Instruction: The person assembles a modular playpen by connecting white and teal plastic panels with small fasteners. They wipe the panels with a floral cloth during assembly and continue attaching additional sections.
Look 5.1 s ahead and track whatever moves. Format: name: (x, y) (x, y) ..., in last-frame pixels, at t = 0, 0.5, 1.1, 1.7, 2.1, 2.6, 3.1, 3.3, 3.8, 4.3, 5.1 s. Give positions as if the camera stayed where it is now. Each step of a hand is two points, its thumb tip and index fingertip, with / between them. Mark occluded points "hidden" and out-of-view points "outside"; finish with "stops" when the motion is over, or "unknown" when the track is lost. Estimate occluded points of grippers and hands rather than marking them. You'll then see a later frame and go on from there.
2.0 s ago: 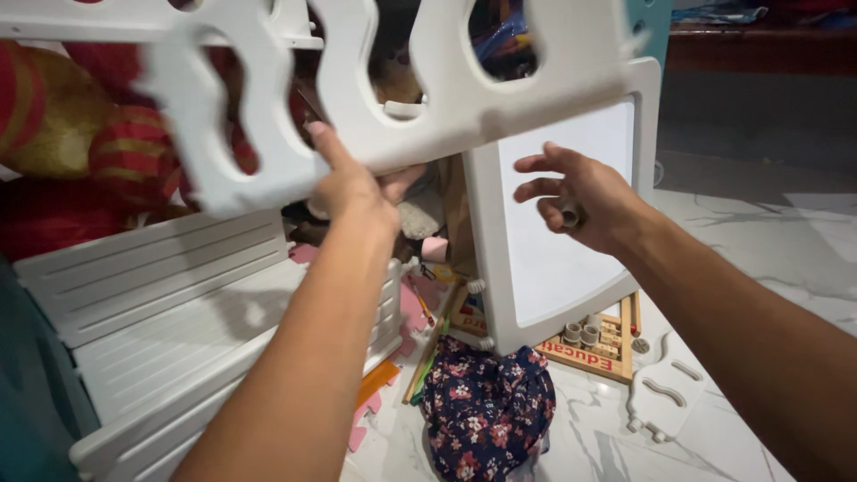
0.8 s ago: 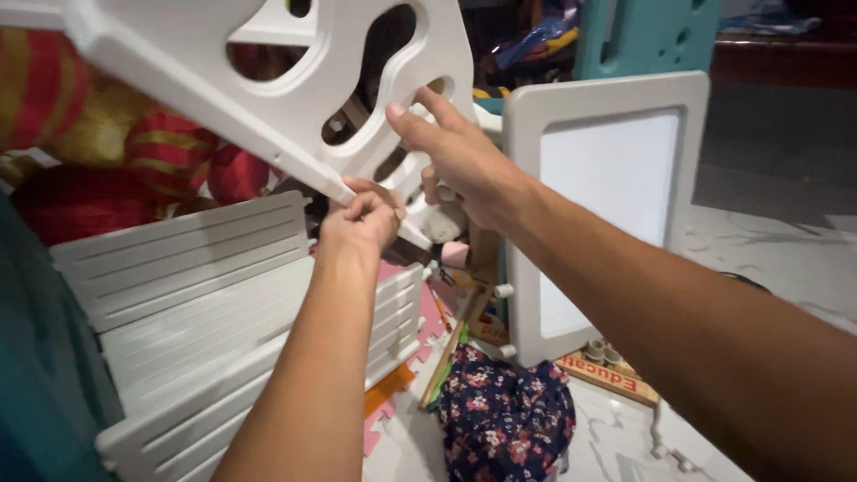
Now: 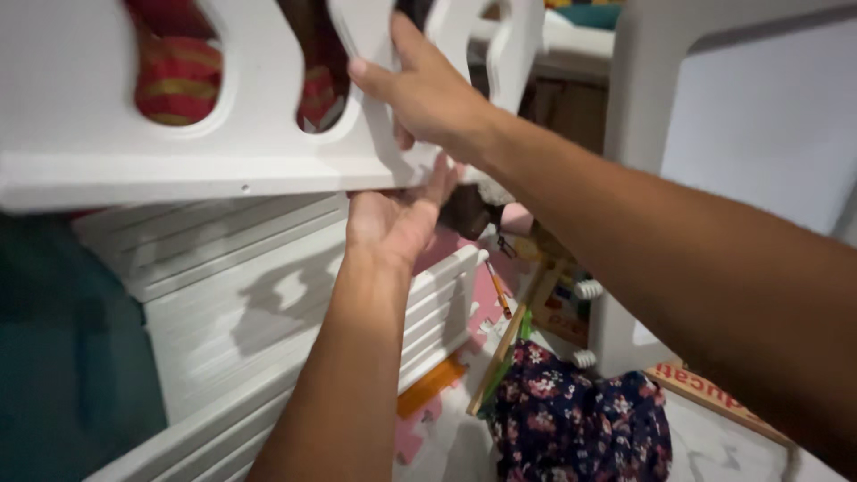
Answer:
white plastic panel with wavy cutouts: (268, 87) (263, 22) outside (196, 10) outside (191, 2) (209, 7) outside outside outside outside
left hand: (382, 154)/(406, 135) (356, 78)/(390, 74) (226, 61)/(311, 72) (238, 89)/(312, 83) (209, 80)/(284, 79) (205, 92)/(271, 72) (203, 99)/(293, 99) (198, 96)/(288, 94) (198, 80)/(256, 92) (162, 76)/(190, 103) outside
right hand: (350, 63)/(362, 34) outside outside (214, 10)/outside (214, 26)/outside (205, 4)/(216, 20) (252, 76)/(225, 31) (233, 103)/(198, 54) (151, 48)/outside (112, 23)/outside outside

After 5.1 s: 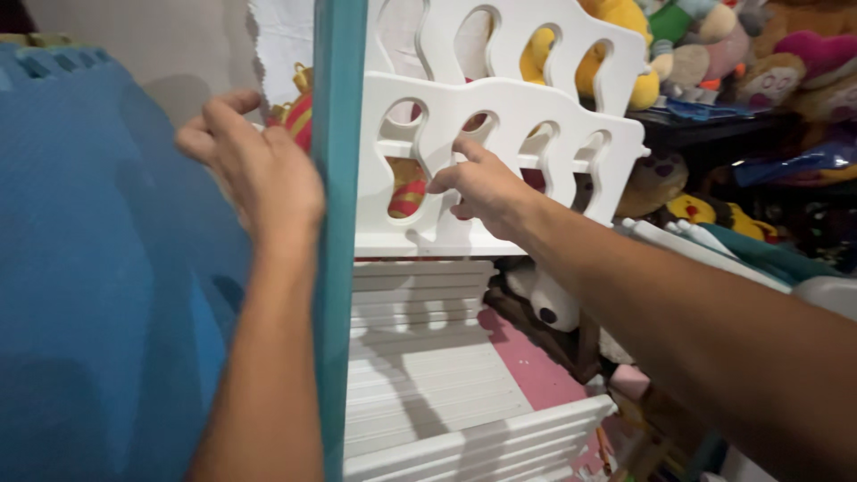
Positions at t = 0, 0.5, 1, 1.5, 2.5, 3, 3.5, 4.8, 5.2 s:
left hand: (268, 126)/(242, 90) (303, 102)/(301, 98) (316, 110)/(310, 96) (321, 111)/(311, 97) (322, 118)/(326, 98) (307, 99)/(301, 98) (310, 111)/(310, 121) (334, 119)/(332, 95) (326, 122)/(328, 93)
right hand: (433, 186)/(446, 140) (441, 183)/(463, 148) (431, 187)/(457, 151) (432, 185)/(443, 161) (433, 184)/(441, 158) (430, 180)/(447, 151) (425, 180)/(440, 151) (433, 178)/(443, 159) (435, 176)/(443, 157)

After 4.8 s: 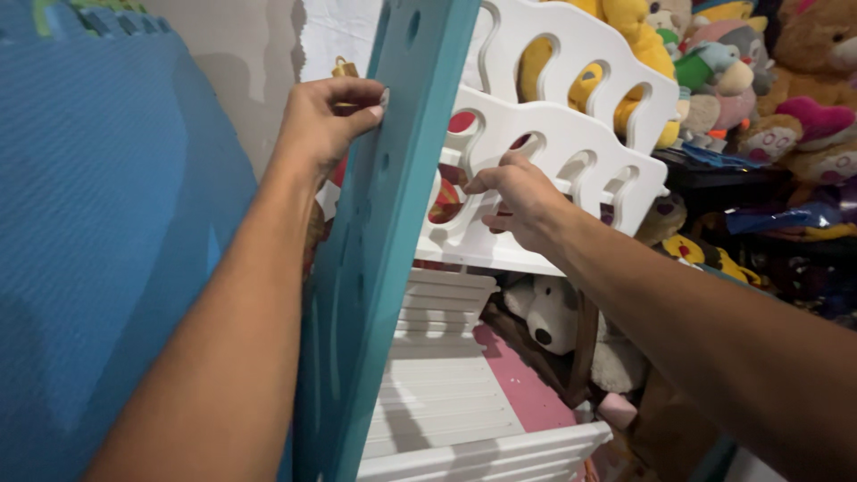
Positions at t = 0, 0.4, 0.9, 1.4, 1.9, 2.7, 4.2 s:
left hand: (380, 114)/(381, 90) (375, 115)/(382, 86) (372, 100)/(366, 113) (377, 94)/(373, 89) (374, 95)/(373, 89) (374, 105)/(375, 88) (587, 218)/(611, 204)
right hand: (471, 187)/(479, 170) (473, 185)/(480, 168) (471, 185)/(475, 174) (470, 185)/(476, 170) (471, 182)/(474, 172) (468, 177)/(463, 182) (545, 209)/(528, 202)

